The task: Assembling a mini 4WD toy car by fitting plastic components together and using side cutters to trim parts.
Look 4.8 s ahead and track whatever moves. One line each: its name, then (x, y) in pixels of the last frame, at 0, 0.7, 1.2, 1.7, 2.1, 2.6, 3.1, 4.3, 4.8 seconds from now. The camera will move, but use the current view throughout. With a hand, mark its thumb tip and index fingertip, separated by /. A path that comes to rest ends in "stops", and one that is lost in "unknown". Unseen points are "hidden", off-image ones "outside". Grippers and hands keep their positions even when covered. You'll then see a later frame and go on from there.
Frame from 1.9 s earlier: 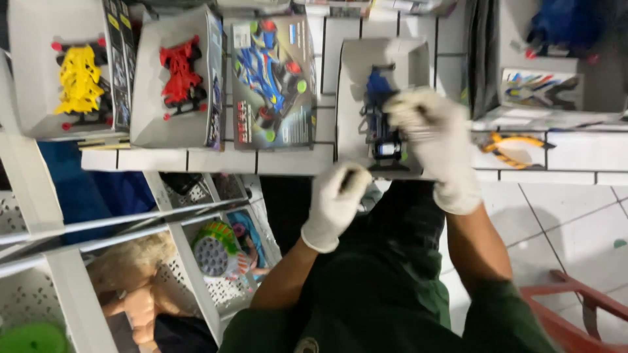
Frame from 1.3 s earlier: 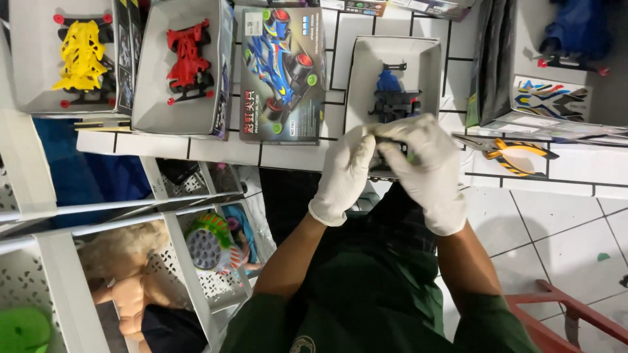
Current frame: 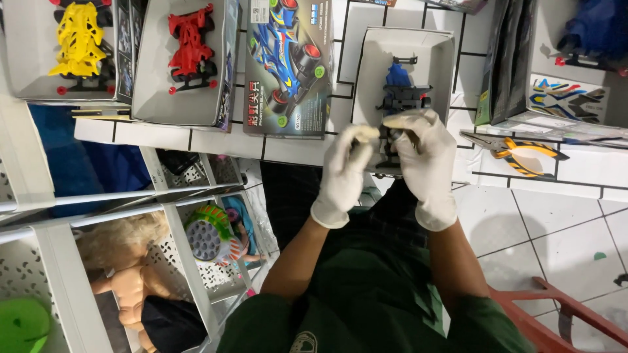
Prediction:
black toy car chassis: (402, 103) (402, 103) (402, 103) (402, 103) (402, 103) (408, 134) (386, 129) (421, 110) (421, 110)
small black wheel with axle: (385, 131) (388, 139) (391, 144) (381, 131) hidden hidden hidden (409, 134) (427, 139)
left hand: (366, 141)/(374, 136) (379, 146)/(374, 133) (392, 148)/(385, 144) (375, 136)/(372, 128) (369, 138)/(370, 136) (403, 127)/(398, 108) (384, 110)/(382, 98) (405, 133)/(402, 134) (425, 140)/(422, 139)
right hand: (392, 125)/(388, 124) (382, 140)/(390, 133) (390, 142)/(394, 142) (394, 141)/(384, 129) (413, 112)/(419, 73) (412, 124)/(429, 93) (439, 117)/(435, 116) (407, 131)/(409, 127) (430, 137)/(430, 133)

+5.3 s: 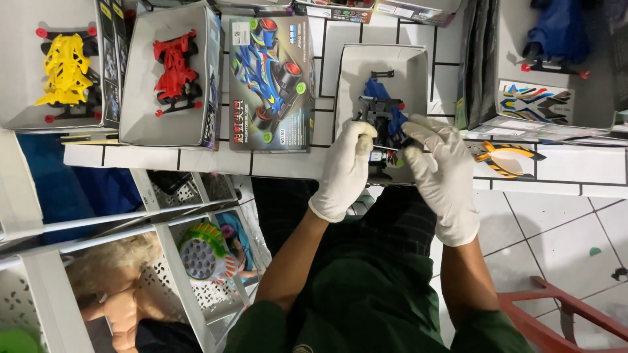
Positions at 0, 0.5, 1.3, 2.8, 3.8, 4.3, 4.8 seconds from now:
black toy car chassis: (379, 123) (379, 123) (379, 123) (398, 129) (391, 140) (391, 141) (384, 139)
small black wheel with axle: (397, 147) (416, 136) (390, 155) hidden hidden hidden hidden
left hand: (365, 135)/(375, 132) (344, 139)/(356, 123) (382, 151)/(380, 151) (381, 133)/(371, 128) (387, 151)/(378, 110) (384, 145)/(375, 117) (379, 140)/(371, 117)
right hand: (406, 146)/(401, 128) (416, 149)/(422, 137) (383, 158)/(393, 154) (386, 126)/(395, 105) (384, 127)/(387, 114) (381, 136)/(378, 113) (373, 131)/(373, 111)

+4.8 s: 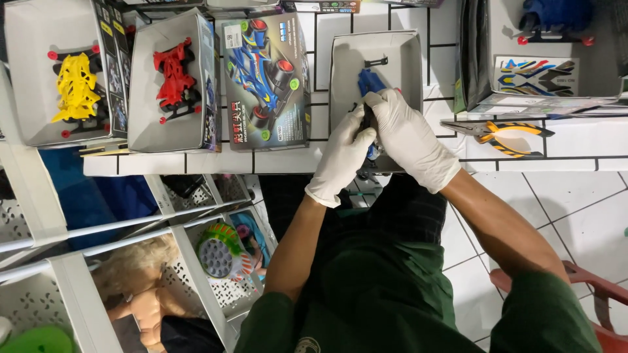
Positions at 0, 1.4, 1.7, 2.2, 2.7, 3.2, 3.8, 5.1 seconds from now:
black toy car chassis: (369, 124) (366, 123) (366, 122) (355, 118) (350, 103) (349, 96) (351, 81) (369, 101)
left hand: (375, 127)/(366, 105) (376, 127)/(376, 111) (374, 130)/(378, 119) (354, 127)/(345, 99) (348, 116)/(331, 87) (351, 116)/(342, 99) (364, 89)/(351, 84) (369, 107)/(369, 92)
right hand: (370, 119)/(366, 99) (365, 105)/(362, 98) (373, 108)/(366, 99) (372, 108)/(379, 99) (380, 111)/(384, 93) (377, 101)/(390, 91) (369, 109)/(378, 71) (376, 90)/(385, 80)

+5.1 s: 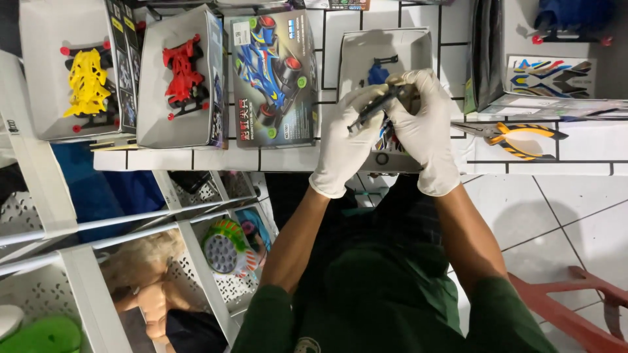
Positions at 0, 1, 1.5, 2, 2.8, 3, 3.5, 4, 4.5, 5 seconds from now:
black toy car chassis: (379, 104) (377, 94) (388, 106) (365, 92) (368, 95) (361, 103) (390, 116) (364, 99) (370, 91) (362, 94)
small silver motor: hidden hidden hidden hidden hidden hidden hidden (427, 109) (427, 113) (384, 122)
left hand: (378, 110)/(379, 95) (374, 99)/(375, 90) (385, 105)/(387, 97) (364, 98)/(355, 93) (369, 97)/(359, 88) (370, 97)/(357, 91) (400, 117)/(392, 89) (369, 106)/(366, 95) (388, 110)/(373, 98) (387, 127)/(384, 117)
right hand: (385, 92)/(395, 83) (378, 95)/(404, 91) (384, 93)/(401, 86) (382, 102)/(390, 100) (361, 95)/(375, 101) (361, 100)/(375, 107) (388, 100)/(401, 96) (412, 103)/(429, 92) (414, 115)/(423, 102) (425, 142)/(436, 121)

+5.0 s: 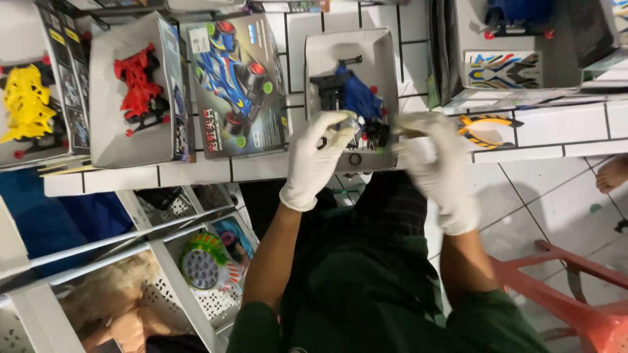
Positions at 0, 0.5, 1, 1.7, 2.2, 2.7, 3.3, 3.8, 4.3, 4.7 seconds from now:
orange-handled pliers: (481, 128) (472, 129) (456, 151) (382, 144) (382, 150) (449, 135) (429, 118) (426, 131) stops
small silver motor: (353, 123) (344, 118) (340, 118) (345, 122) hidden hidden hidden hidden hidden hidden
left hand: (356, 127)/(353, 117) (337, 120)/(341, 109) (333, 121)/(335, 110) (344, 127)/(341, 113) (352, 113)/(361, 120) (379, 103)/(373, 85) (341, 142)/(327, 121) (346, 168)/(327, 132) (337, 177)/(330, 161) (330, 184)/(329, 169)
right hand: (395, 139)/(403, 118) (464, 146)/(476, 136) (480, 174)/(457, 169) (391, 154)/(404, 158) (381, 163)/(396, 164) (441, 152)/(452, 148) (419, 155)/(431, 137) (380, 173)/(379, 170) (374, 169)/(383, 162) (363, 160)/(373, 158)

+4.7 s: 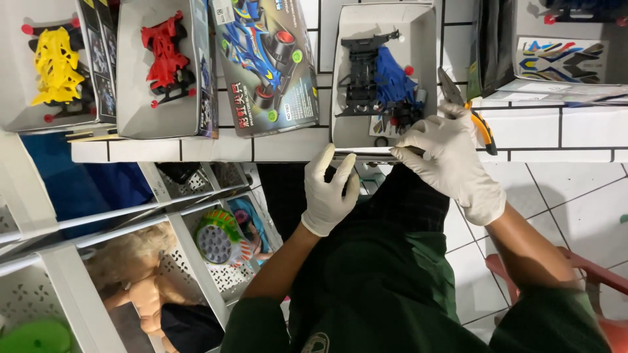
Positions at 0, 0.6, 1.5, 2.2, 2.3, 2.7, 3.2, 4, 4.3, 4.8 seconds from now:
grey cardboard box tray: (384, 80) (377, 71) (371, 131) (339, 179) (343, 181) (355, 152) (372, 147) (380, 146) hidden hidden
printed toy car box lid: hidden hidden (385, 24) (375, 50) (377, 46) (383, 2) (388, 58) (390, 60) (390, 59) (394, 64)
left hand: (352, 170)/(353, 154) (380, 171)/(386, 147) (323, 176)/(328, 146) (276, 206)/(297, 178) (282, 207)/(300, 180) (298, 185)/(318, 162) (340, 129)/(335, 102) (348, 143)/(355, 112) (349, 138)/(355, 116) (360, 149)/(359, 115)
right hand: (390, 147)/(401, 146) (378, 141)/(394, 137) (381, 212)/(384, 211) (406, 29)/outside (413, 9)/outside outside (399, 134)/(396, 106) (398, 135)/(393, 111) (397, 129)/(413, 98) (407, 140)/(451, 86)

